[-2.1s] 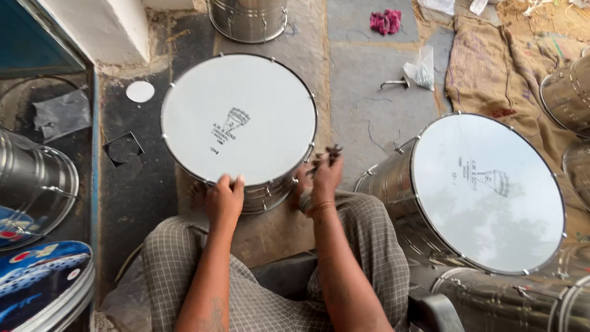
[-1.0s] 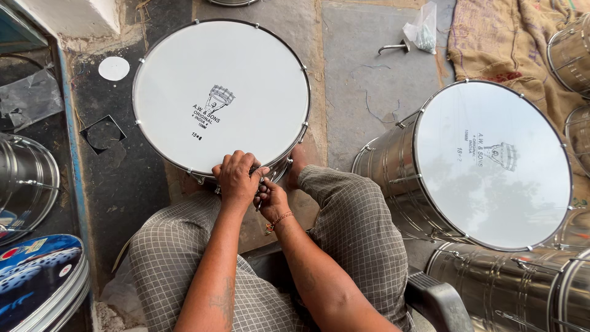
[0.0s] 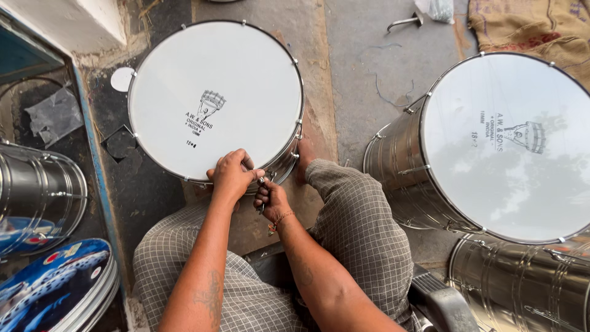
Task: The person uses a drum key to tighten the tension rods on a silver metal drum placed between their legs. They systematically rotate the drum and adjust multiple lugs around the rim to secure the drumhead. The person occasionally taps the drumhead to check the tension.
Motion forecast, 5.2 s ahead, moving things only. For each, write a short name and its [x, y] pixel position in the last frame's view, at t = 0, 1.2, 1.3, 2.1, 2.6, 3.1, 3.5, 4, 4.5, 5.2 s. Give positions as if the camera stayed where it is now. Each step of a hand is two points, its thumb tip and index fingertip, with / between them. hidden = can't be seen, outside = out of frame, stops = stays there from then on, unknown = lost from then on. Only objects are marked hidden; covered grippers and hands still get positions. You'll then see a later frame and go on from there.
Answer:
silver metal drum with white head marked 15x8: [216, 105] [211, 112] [210, 111] [206, 113] stops
small metal drum key wrench: [262, 192] [268, 193] [267, 193] [266, 203] [276, 192] [285, 182] [286, 177] [287, 172] [278, 180] [262, 193]
right hand: [266, 176]/[265, 184] [265, 192]/[261, 192] [263, 197]/[261, 194] [259, 205]/[265, 201] [238, 192]/[239, 183] [280, 199]/[283, 198] [242, 192]/[242, 190] [288, 181]/[292, 183] [243, 189]/[242, 187] [249, 198]/[245, 197]

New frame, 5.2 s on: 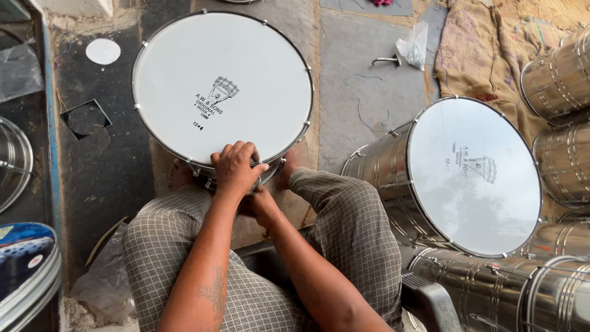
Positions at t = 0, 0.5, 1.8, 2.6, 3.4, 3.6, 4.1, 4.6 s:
silver metal drum with white head marked 15x8: [223, 96] [226, 93] [224, 96] [224, 97] [225, 91] [229, 104] [237, 105] [236, 103]
small metal drum key wrench: [255, 187] [279, 167] hidden [257, 196] [276, 170] [291, 166] [322, 133] [263, 192]
left hand: [267, 169]/[254, 160] [268, 166]/[256, 158] [268, 168]/[254, 159] [269, 167]/[256, 159] [268, 161]/[255, 151] [237, 167]/[222, 153] [276, 176]/[261, 165] [253, 181]/[226, 135]
right hand: [242, 191]/[237, 189] [273, 191]/[277, 187] [241, 191]/[237, 192] [254, 201]/[253, 200] [273, 171]/[277, 165] [287, 165]/[283, 164] [317, 132]/[313, 137] [260, 191]/[255, 190]

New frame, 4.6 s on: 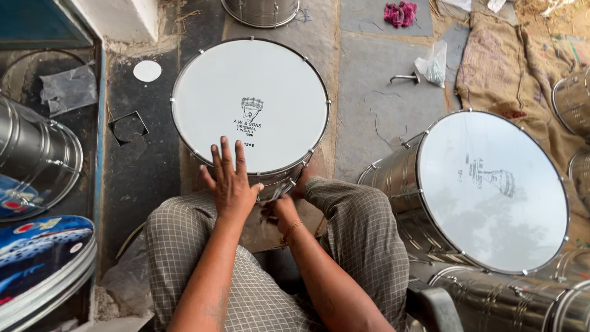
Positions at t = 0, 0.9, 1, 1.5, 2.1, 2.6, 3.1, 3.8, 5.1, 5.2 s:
small metal drum key wrench: [274, 198] hidden hidden hidden hidden hidden [257, 202] hidden [264, 195] [264, 193]
left hand: [262, 185]/[239, 142] [270, 183]/[253, 172] stops
right hand: [271, 198]/[267, 196] [272, 203]/[268, 204] [285, 195]/[283, 197] [243, 196]/[242, 191] [267, 205]/[265, 204] [251, 194]/[248, 193] [249, 207]/[245, 206] [273, 205]/[270, 203] [246, 193]/[244, 190] [247, 195]/[244, 194]

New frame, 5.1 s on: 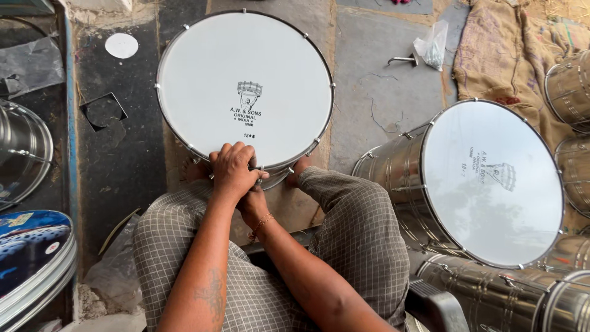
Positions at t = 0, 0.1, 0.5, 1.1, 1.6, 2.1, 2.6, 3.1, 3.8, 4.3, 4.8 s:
small metal drum key wrench: [257, 185] [258, 183] [267, 195] [254, 184] [259, 197] [262, 192] [265, 188] [252, 201] hidden hidden hidden
right hand: [238, 184]/[236, 181] [240, 187]/[236, 185] [266, 202]/[266, 198] [244, 185]/[239, 181] [257, 207]/[258, 214] [233, 184]/[231, 183] [269, 196]/[272, 198] [244, 215]/[245, 212] [239, 182]/[236, 180] [269, 206]/[267, 204] [236, 181]/[232, 179]

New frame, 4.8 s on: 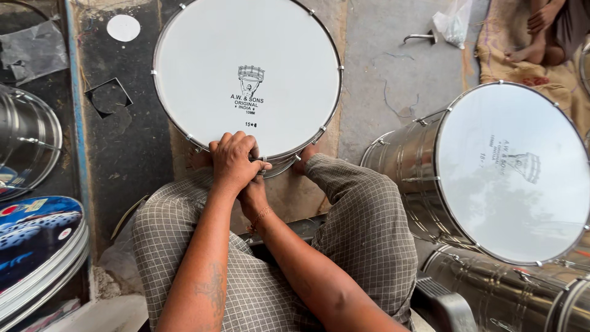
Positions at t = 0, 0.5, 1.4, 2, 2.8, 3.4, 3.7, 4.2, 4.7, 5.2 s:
small metal drum key wrench: hidden [269, 175] [274, 171] [277, 168] [275, 180] [273, 189] [274, 181] [275, 170] [257, 182] [276, 173]
right hand: [240, 170]/[236, 168] [271, 174]/[278, 179] [241, 173]/[238, 172] [278, 177]/[285, 181] [247, 172]/[246, 167] [269, 193]/[268, 194] [245, 172]/[242, 165] [278, 174]/[283, 176] [249, 187]/[247, 184] [270, 195]/[274, 186]

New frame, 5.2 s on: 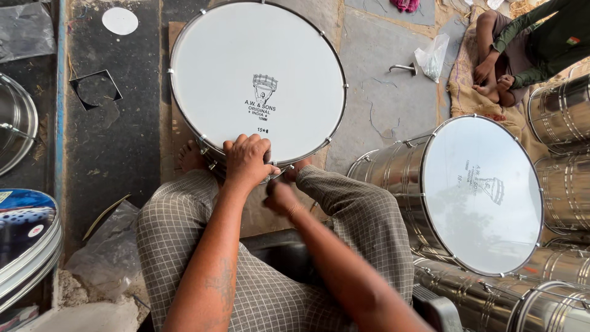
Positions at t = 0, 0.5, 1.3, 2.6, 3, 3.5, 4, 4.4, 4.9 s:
small metal drum key wrench: [272, 182] [267, 193] [273, 181] [268, 183] [277, 175] [288, 177] [276, 182] [266, 187] [283, 177]
right hand: [264, 203]/[268, 194] [266, 199]/[262, 202] [270, 198]/[271, 189] [261, 199]/[266, 193] [281, 192]/[281, 187] [294, 194]/[290, 182] [243, 182]/[240, 173] [254, 202]/[262, 195] [284, 198]/[285, 181]

